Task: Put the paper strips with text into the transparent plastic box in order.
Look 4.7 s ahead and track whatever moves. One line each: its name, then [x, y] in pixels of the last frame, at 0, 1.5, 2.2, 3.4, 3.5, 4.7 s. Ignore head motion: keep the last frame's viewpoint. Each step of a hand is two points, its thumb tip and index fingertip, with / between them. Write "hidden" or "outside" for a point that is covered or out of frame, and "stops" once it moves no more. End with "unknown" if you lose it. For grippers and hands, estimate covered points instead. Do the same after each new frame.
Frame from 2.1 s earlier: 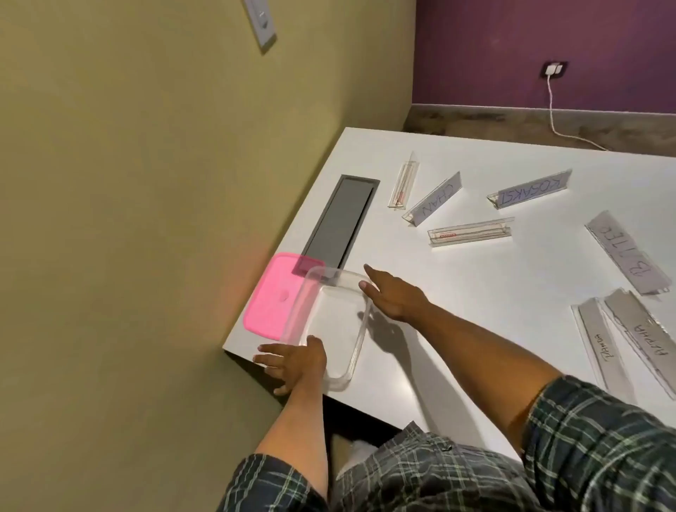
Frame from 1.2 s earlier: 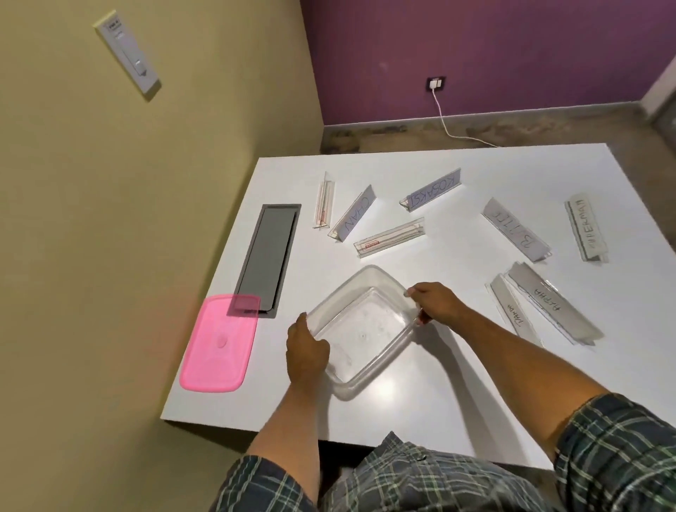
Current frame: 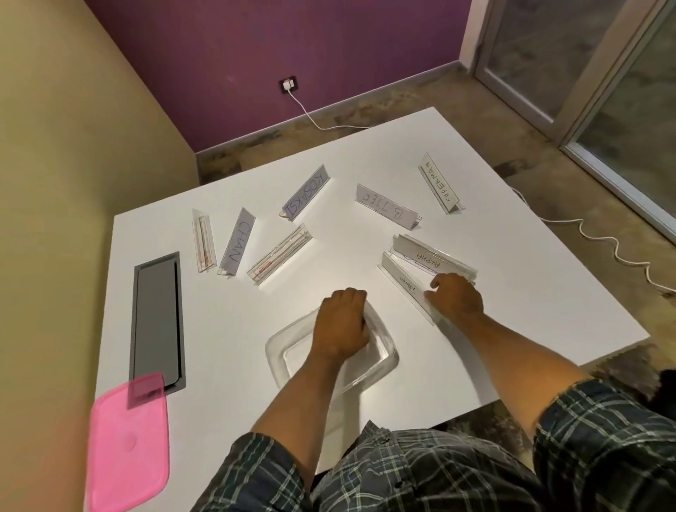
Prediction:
PANDA name strip: [410, 287] [316, 311] [326, 341] [323, 331] [333, 324] [331, 328]
BATMAN name strip: [440, 254] [440, 254] [440, 254] [440, 254] [440, 254] [430, 245]
left hand: [365, 318]/[364, 302] [310, 326]/[310, 316] [300, 349]/[300, 348] [307, 329]/[306, 332] [318, 306]/[316, 314] [440, 261]/[435, 264]
right hand: [428, 294]/[431, 290] [339, 312]/[317, 270] [345, 332]/[341, 320] [346, 325]/[336, 310] [347, 313]/[343, 308] [453, 252]/[450, 252]

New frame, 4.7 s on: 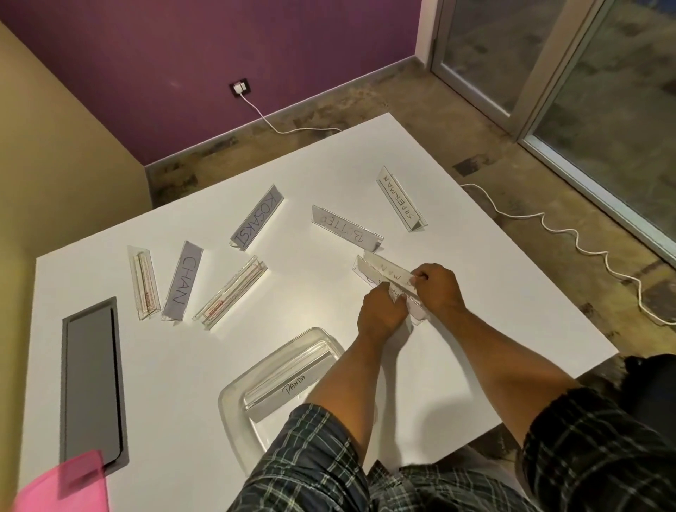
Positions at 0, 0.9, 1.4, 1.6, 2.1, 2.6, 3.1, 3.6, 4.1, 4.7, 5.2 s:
BATMAN name strip: [393, 273] [331, 292] [300, 409] [298, 418] [303, 416] [305, 421] [314, 418] stops
ALPHA / PETER name strip: [372, 277] [372, 277] [372, 277] [372, 277] [372, 277] [372, 277] [372, 277] [372, 277] [388, 285] [368, 266] [313, 307]
left hand: [403, 296]/[398, 297] [336, 328]/[334, 312] [278, 440]/[297, 414] [271, 454]/[291, 418] [283, 440]/[277, 410] [274, 436]/[274, 421] [305, 374]/[297, 385] [381, 322]/[376, 312] [409, 317]/[398, 296] [384, 298]/[377, 289] [288, 355]/[297, 335]
right hand: [417, 280]/[413, 281] [341, 297]/[356, 259] [327, 405]/[309, 367] [322, 426]/[311, 392] [329, 408]/[317, 385] [326, 404]/[320, 393] [313, 370]/[323, 365] [410, 311]/[422, 296] [424, 319]/[418, 320] [394, 309]/[392, 309] [333, 308]/[348, 253]

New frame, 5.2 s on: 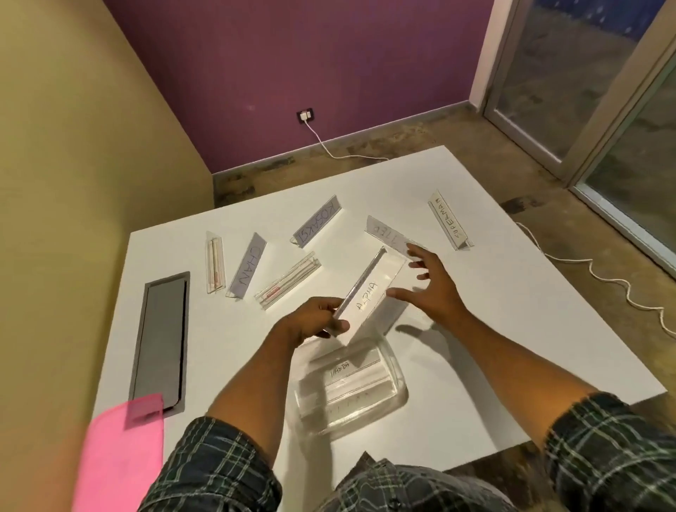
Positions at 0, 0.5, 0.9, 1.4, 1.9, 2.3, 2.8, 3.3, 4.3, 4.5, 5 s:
ALPHA / PETER name strip: [369, 295] [333, 357] [340, 364] [339, 371] [342, 371] [339, 365] [349, 398] stops
ELEPHANT name strip: [288, 281] [288, 281] [288, 281] [288, 281] [288, 281] [288, 281] [288, 281] [288, 281] [289, 277] [288, 278] [303, 296]
left hand: [342, 331]/[352, 316] [296, 379]/[315, 360] [313, 377]/[322, 362] [308, 381]/[309, 376] [307, 380]/[311, 373] [312, 393]/[309, 374] [312, 415]/[308, 409] [329, 394]/[309, 393] [257, 304]/[264, 304] [250, 309]/[261, 303] [258, 312]/[260, 318]
right hand: [389, 294]/[407, 250] [364, 359]/[345, 329] [371, 354]/[359, 345] [367, 352]/[357, 348] [365, 353]/[356, 345] [368, 358]/[351, 344] [380, 395]/[367, 375] [365, 388]/[369, 369] [305, 272]/[315, 251] [308, 272]/[312, 255] [325, 301]/[321, 262]

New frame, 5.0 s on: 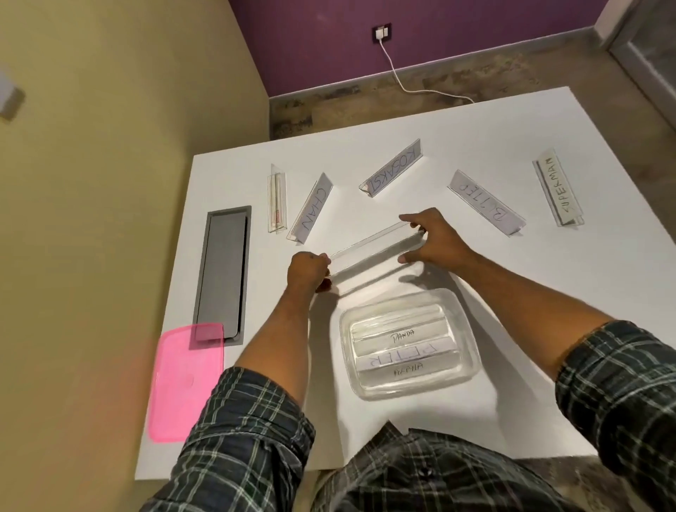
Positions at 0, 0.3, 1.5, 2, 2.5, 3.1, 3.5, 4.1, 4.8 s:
ELEPHANT name strip: [374, 254] [390, 281] [405, 329] [405, 336] stops
CHAN / TIGER name strip: [311, 208] [311, 208] [311, 208] [311, 208] [311, 208] [311, 208] [311, 207] [329, 230] [377, 288]
left hand: [326, 264]/[327, 270] [335, 295]/[338, 297] [358, 338]/[366, 333] [358, 337]/[363, 339] [332, 270]/[327, 284] [298, 239]/[291, 237] [298, 233]/[300, 234] [288, 252]/[297, 253] [326, 301]/[335, 301]
right hand: [400, 264]/[401, 220] [428, 292]/[417, 252] [451, 325]/[442, 314] [453, 324]/[451, 329] [390, 260]/[392, 261] [331, 203]/[328, 179] [329, 205]/[324, 175] [359, 238]/[352, 194] [430, 296]/[419, 268]

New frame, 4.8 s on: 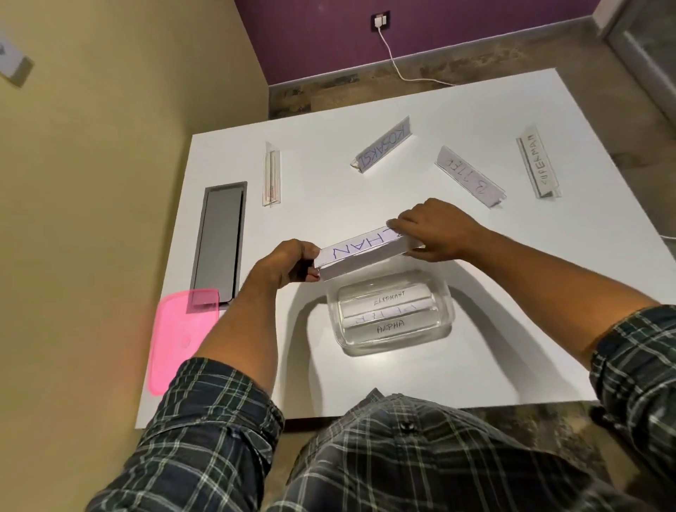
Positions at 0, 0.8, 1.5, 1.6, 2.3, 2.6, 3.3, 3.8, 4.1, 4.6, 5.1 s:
CHAN / TIGER name strip: [361, 250] [394, 318] stops
DOG name strip: [271, 175] [271, 175] [271, 175] [271, 175] [271, 175] [271, 175] [269, 171] [285, 181] [298, 198] [350, 229] [390, 275]
left hand: [313, 259]/[321, 259] [362, 327]/[360, 315] [366, 326]/[353, 321] [373, 317]/[352, 316] [272, 232]/[259, 222] [269, 214]/[253, 207] [265, 191]/[267, 193] [257, 192]/[266, 199] [260, 201]/[267, 210] [297, 236]/[304, 237] [356, 273]/[341, 287]
right hand: [409, 253]/[399, 228] [434, 323]/[421, 297] [425, 305]/[428, 300] [408, 305]/[417, 294] [320, 209]/[322, 193] [291, 190]/[295, 165] [269, 155]/[281, 148] [292, 166]/[302, 154] [314, 197]/[319, 175] [388, 236]/[375, 208] [433, 278]/[419, 255]

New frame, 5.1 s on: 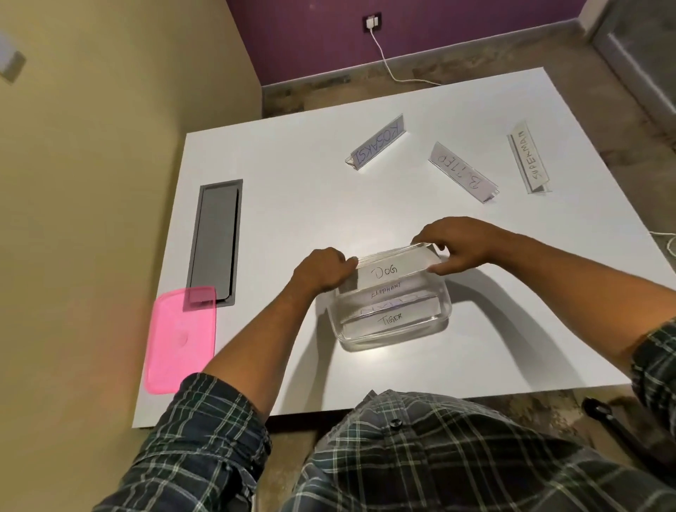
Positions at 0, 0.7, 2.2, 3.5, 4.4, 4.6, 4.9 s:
DOG name strip: [388, 268] [384, 289] hidden [390, 287] hidden hidden hidden
BITTER name strip: [464, 172] [464, 172] [461, 177] [386, 195] [381, 285] [383, 287] [383, 293]
left hand: [354, 266]/[340, 281] [334, 292]/[342, 296] [486, 204]/[478, 188] [385, 232]/[388, 221] [348, 286]/[362, 272] [348, 288]/[358, 279] [342, 296]/[351, 286]
right hand: [430, 270]/[416, 248] [428, 270]/[422, 271] [496, 188]/[497, 182] [425, 208]/[432, 201] [417, 279]/[406, 270] [422, 272]/[414, 271] [421, 273]/[412, 274]

